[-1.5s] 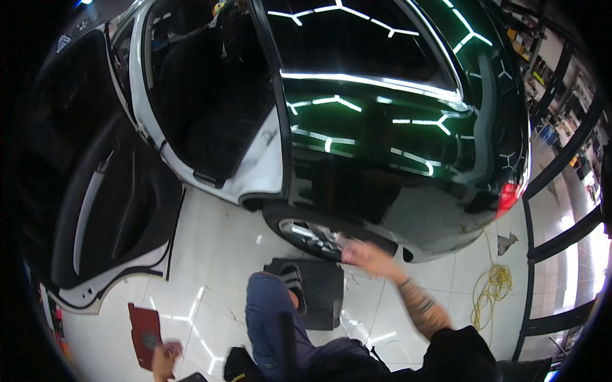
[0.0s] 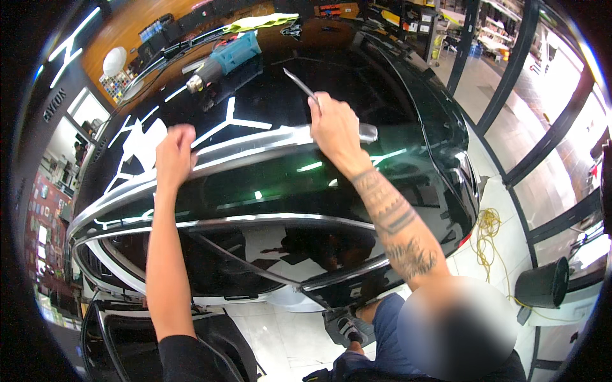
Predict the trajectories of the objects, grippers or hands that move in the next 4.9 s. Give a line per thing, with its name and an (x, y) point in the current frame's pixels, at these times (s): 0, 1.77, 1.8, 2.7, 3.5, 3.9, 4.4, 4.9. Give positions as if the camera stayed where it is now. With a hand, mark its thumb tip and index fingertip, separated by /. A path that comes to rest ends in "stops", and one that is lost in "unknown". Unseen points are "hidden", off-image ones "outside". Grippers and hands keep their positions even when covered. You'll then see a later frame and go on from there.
slim silver utility knife: (302, 87) (317, 30) (318, 29) (325, 26) stops
teal heat gun: (228, 57) (200, 58) (199, 59) stops
left hand: (191, 131)/(191, 131) (216, 62)/(218, 57) (210, 61)/(213, 56) (292, 36)/(295, 35) stops
right hand: (310, 102)/(316, 105) (312, 35)/(309, 44) (312, 34)/(309, 44) (320, 30)/(314, 35) (320, 30)/(318, 33) stops

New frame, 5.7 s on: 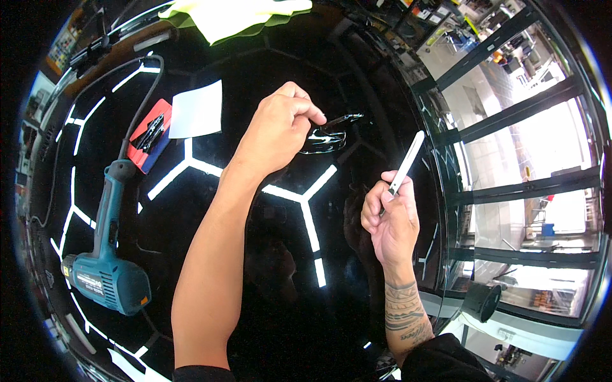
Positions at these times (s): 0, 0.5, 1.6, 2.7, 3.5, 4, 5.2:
slim silver utility knife: (403, 171) (422, 148) (404, 192) (438, 222) (446, 248) (454, 245) (359, 196)
left hand: (298, 119)/(316, 120) (412, 180)/(413, 156) (397, 207)/(399, 215) (431, 233)/(423, 237) (444, 254)/(427, 255) (452, 249)/(435, 255) (366, 189)/(357, 177)
right hand: (386, 189)/(385, 175) (408, 174)/(408, 158) (407, 161)/(391, 154) (481, 214)/(467, 203) (466, 219)/(466, 208) (530, 335)/(534, 328) (398, 230)/(387, 218)

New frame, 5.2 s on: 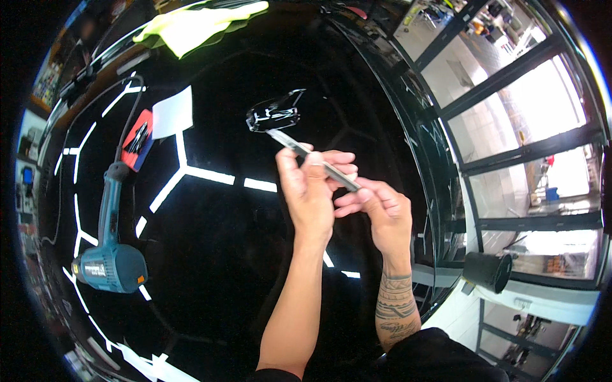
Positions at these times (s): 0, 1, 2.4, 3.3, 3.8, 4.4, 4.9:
slim silver utility knife: (314, 160) (357, 94) (348, 92) stops
left hand: (315, 152)/(310, 144) (286, 161)/(271, 139) (261, 110)/(269, 91) (264, 100)/(275, 99) (246, 122)/(275, 102) (249, 101)/(267, 97) (256, 93)/(269, 89)
right hand: (360, 190)/(348, 179) (350, 113)/(343, 112) (340, 114)/(338, 115) stops

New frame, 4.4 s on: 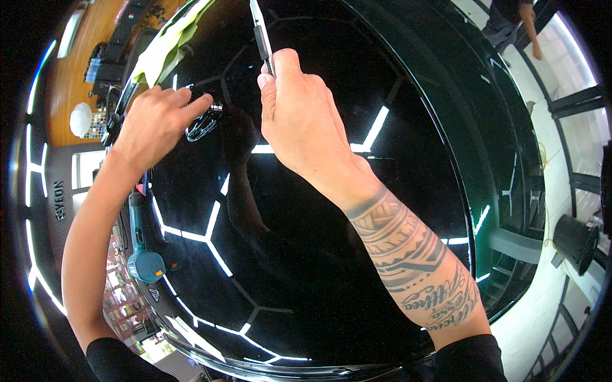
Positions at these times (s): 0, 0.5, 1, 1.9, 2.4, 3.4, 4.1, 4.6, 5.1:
slim silver utility knife: (263, 42) (262, 43) (259, 44) (255, 46) (255, 47) (295, 43) (316, 51) (316, 38) (306, 46)
left hand: (182, 114)/(199, 99) (184, 104)/(198, 90) (187, 105)/(200, 89) (188, 106)/(207, 98) (183, 104)/(207, 103) (200, 129)/(200, 114) (203, 119)/(209, 107) (200, 128)/(201, 111) (217, 127)/(213, 96)
right hand: (260, 79)/(273, 79) (260, 79)/(272, 78) (259, 84)/(273, 81) (257, 82)/(270, 83) (258, 90)/(271, 86) (290, 77)/(289, 75) (313, 66)/(311, 63) (324, 62)/(313, 53) (313, 62)/(303, 59)

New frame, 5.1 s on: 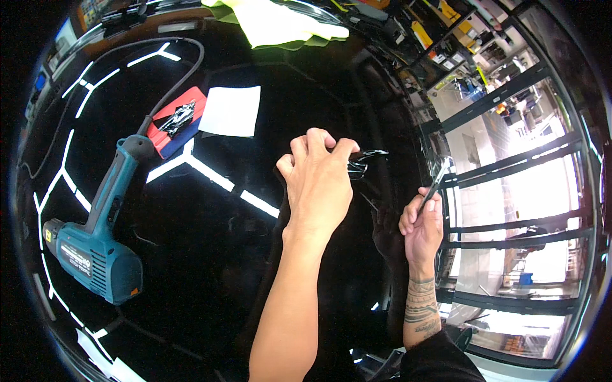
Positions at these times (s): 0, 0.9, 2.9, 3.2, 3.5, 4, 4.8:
slim silver utility knife: (432, 189) (417, 196) (350, 189) (349, 183) (349, 182) (351, 182) (354, 186)
left hand: (326, 171)/(350, 149) (328, 153)/(347, 150) (317, 151)/(322, 145) (317, 148)/(322, 142) (317, 147)/(322, 141) (316, 145)/(320, 138) (313, 145)/(317, 141)
right hand: (432, 201)/(421, 190) (417, 200)/(409, 201) (348, 199)/(355, 202) (347, 194)/(353, 198) (348, 192)/(352, 197) (350, 195)/(355, 199) (354, 201)/(361, 202)

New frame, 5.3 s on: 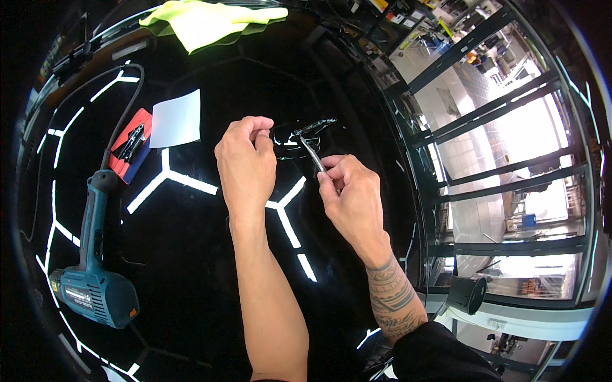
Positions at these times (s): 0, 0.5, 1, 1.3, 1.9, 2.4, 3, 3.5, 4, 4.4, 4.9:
slim silver utility knife: (317, 160) (320, 160) (329, 155) (331, 153) (337, 147) (339, 143) (338, 140) (335, 140) (324, 143) (334, 139) hidden
left hand: (261, 131)/(266, 127) (261, 131)/(268, 126) (260, 132)/(266, 128) (260, 131)/(266, 126) (259, 131)/(265, 126) (258, 133)/(264, 127) (248, 133)/(255, 125) (244, 135)/(249, 130) (241, 136)/(246, 130) (259, 141)/(262, 126) (277, 153)/(268, 124)
right hand: (323, 174)/(329, 175) (326, 174)/(335, 178) (340, 164)/(347, 167) (343, 163)/(352, 163) (351, 154)/(358, 147) (353, 149)/(362, 144) (355, 143)/(363, 141) (348, 143)/(360, 140) (345, 151)/(350, 149) (346, 151)/(354, 151) (347, 156)/(345, 155)

